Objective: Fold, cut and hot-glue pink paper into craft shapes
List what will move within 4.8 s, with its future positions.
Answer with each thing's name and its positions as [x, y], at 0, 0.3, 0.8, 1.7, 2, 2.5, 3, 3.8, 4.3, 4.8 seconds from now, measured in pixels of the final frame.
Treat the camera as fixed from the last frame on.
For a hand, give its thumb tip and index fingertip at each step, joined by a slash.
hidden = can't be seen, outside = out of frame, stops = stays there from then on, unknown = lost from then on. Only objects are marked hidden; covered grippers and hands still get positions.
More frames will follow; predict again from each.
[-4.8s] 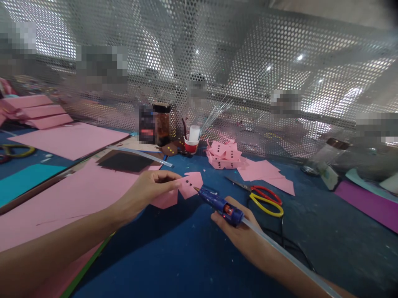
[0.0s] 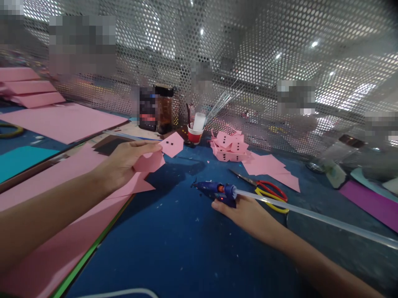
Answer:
blue hot glue gun: [218, 191] [217, 190] [215, 190] [229, 194] [230, 195] [230, 196] [228, 196] [247, 182] [246, 182] [302, 210]
notched pink paper piece with black dots: [161, 151] [162, 152] [163, 153] [173, 166] [177, 171] [178, 173] [178, 174] [181, 179] [193, 209] [220, 230]
left hand: [162, 147]/[163, 144] [165, 147]/[164, 141] [165, 148]/[164, 145] [177, 159]/[178, 158] [182, 164]/[181, 161] [185, 166]/[183, 163] [185, 168]/[184, 164] [188, 172]/[187, 172] [204, 203]/[200, 198] [190, 218]/[194, 200]
right hand: [214, 201]/[216, 201] [214, 200]/[216, 199] [213, 199]/[215, 197] [218, 200]/[221, 202] [220, 200]/[226, 206] [220, 201]/[226, 206] [220, 201]/[225, 206] [229, 187]/[229, 187] [226, 195]/[228, 195] [271, 222]/[269, 222]

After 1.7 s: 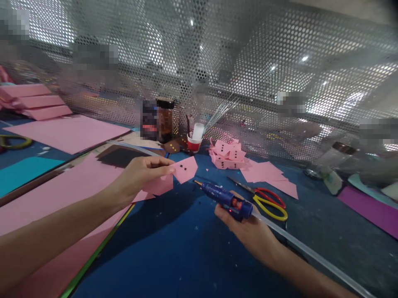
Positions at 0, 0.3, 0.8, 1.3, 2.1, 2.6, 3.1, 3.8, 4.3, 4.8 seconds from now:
blue hot glue gun: [227, 201] [228, 202] [227, 204] [226, 203] [244, 189] [243, 190] [293, 215] [244, 267] [232, 277] [230, 274]
notched pink paper piece with black dots: [173, 175] [177, 179] [178, 181] [178, 182] [180, 187] [192, 216] [217, 237] [199, 220] [204, 232] [206, 233]
left hand: [177, 168]/[178, 166] [182, 173]/[181, 169] [184, 174]/[183, 172] [184, 176]/[184, 172] [187, 181]/[186, 181] [203, 211]/[199, 206] [188, 225]/[193, 207] [178, 226]/[178, 225] [182, 236]/[179, 228] [184, 236]/[181, 230]
right hand: [217, 207]/[219, 210] [218, 208]/[224, 214] [218, 208]/[224, 214] [218, 209]/[223, 213] [226, 194]/[227, 195] [224, 202]/[226, 202] [265, 228]/[264, 228] [228, 288]/[238, 286] [222, 292]/[231, 297] [220, 290]/[227, 286]

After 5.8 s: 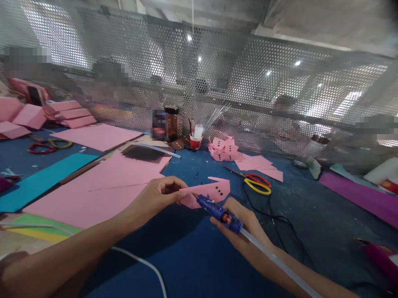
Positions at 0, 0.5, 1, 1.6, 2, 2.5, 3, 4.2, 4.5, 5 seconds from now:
blue hot glue gun: [220, 214] [221, 213] [221, 213] [228, 200] [231, 179] [218, 177] [214, 178] [217, 177] [219, 181] [211, 190]
notched pink paper piece with black dots: [204, 192] [204, 191] [203, 192] [201, 183] [177, 155] [164, 150] [168, 152] [171, 155] [181, 161] [192, 173]
left hand: [190, 191]/[188, 193] [190, 191]/[188, 193] [189, 191]/[188, 193] [185, 185]/[184, 189] [164, 162]/[162, 162] [152, 157]/[150, 156] [156, 160]/[154, 159] [159, 161]/[158, 161] [168, 165]/[169, 165] [178, 175]/[179, 178]
right hand: [215, 220]/[217, 219] [217, 218]/[225, 221] [217, 217]/[226, 221] [214, 208]/[218, 212] [221, 187]/[225, 194] [214, 182]/[215, 185] [210, 183]/[212, 185] [211, 183]/[214, 187] [211, 186]/[217, 190] [205, 194]/[211, 196]

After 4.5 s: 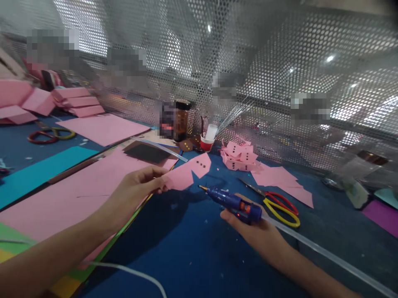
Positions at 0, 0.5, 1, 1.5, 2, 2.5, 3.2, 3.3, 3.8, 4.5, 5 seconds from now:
blue hot glue gun: [235, 204] [225, 219] [222, 218] [221, 220] [222, 220] [222, 220] [221, 221] [221, 221] [221, 219] [221, 221] [225, 217]
notched pink paper piece with black dots: [188, 171] [200, 190] [202, 192] [202, 192] [202, 192] [200, 190] [200, 190] [200, 190] [200, 190] [200, 189] [199, 187]
left hand: [172, 177]/[172, 175] [182, 193]/[183, 195] [183, 196]/[184, 197] [185, 195]/[185, 197] [184, 196]/[185, 197] [182, 194]/[182, 194] [183, 193]/[183, 195] [183, 193]/[183, 194] [182, 193]/[182, 194] [183, 193]/[183, 195] [180, 190]/[182, 193]
right hand: [224, 212]/[230, 216] [217, 225]/[223, 228] [219, 222]/[221, 225] [221, 227]/[218, 224] [219, 226]/[219, 224] [217, 224]/[224, 229] [216, 225]/[228, 233] [217, 226]/[226, 232] [221, 224]/[226, 226] [225, 223]/[231, 230] [218, 222]/[231, 229]

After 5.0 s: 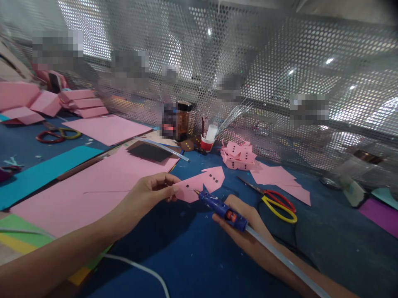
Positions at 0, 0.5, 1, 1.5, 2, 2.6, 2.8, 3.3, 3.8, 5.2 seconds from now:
blue hot glue gun: [224, 211] [236, 195] [230, 185] [225, 187] [228, 186] [228, 203] [224, 206] [222, 209] stops
notched pink paper piece with black dots: [200, 183] [188, 161] [165, 147] [170, 152] [172, 154] [195, 177] [198, 180] [200, 183] [200, 183] [198, 180]
left hand: [182, 186]/[183, 189] [169, 173]/[168, 171] [150, 157]/[147, 156] [153, 162]/[152, 159] [154, 162]/[154, 160] [178, 181]/[179, 184] [180, 183]/[181, 187] [182, 186]/[182, 189] [181, 186]/[182, 188] [179, 184]/[180, 187]
right hand: [217, 216]/[230, 222] [221, 204]/[224, 207] [224, 193]/[226, 196] [221, 194]/[225, 198] [222, 194]/[226, 198] [218, 210]/[225, 215] [214, 211]/[225, 218] [215, 216]/[224, 220] [215, 216]/[222, 219] [214, 216]/[226, 220]

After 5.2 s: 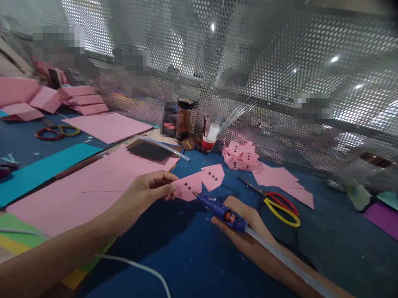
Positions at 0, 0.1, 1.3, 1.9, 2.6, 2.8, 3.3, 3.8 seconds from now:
blue hot glue gun: [223, 214] [223, 213] [222, 214] [222, 214] [221, 214] [221, 214] [225, 212] [234, 197]
notched pink paper piece with black dots: [199, 181] [199, 181] [199, 182] [199, 182] [198, 181] [198, 181] [198, 180] [192, 171]
left hand: [179, 185]/[180, 188] [179, 185]/[180, 188] [179, 185]/[180, 187] [179, 187]/[180, 187] [176, 187]/[180, 188] [179, 186]/[180, 186] [179, 183]/[180, 187] [176, 179]/[175, 181]
right hand: [215, 220]/[228, 224] [216, 219]/[228, 225] [216, 219]/[230, 224] [218, 219]/[230, 223] [223, 222]/[231, 225] [224, 221]/[231, 224] [218, 218]/[231, 226] [221, 207]/[223, 208]

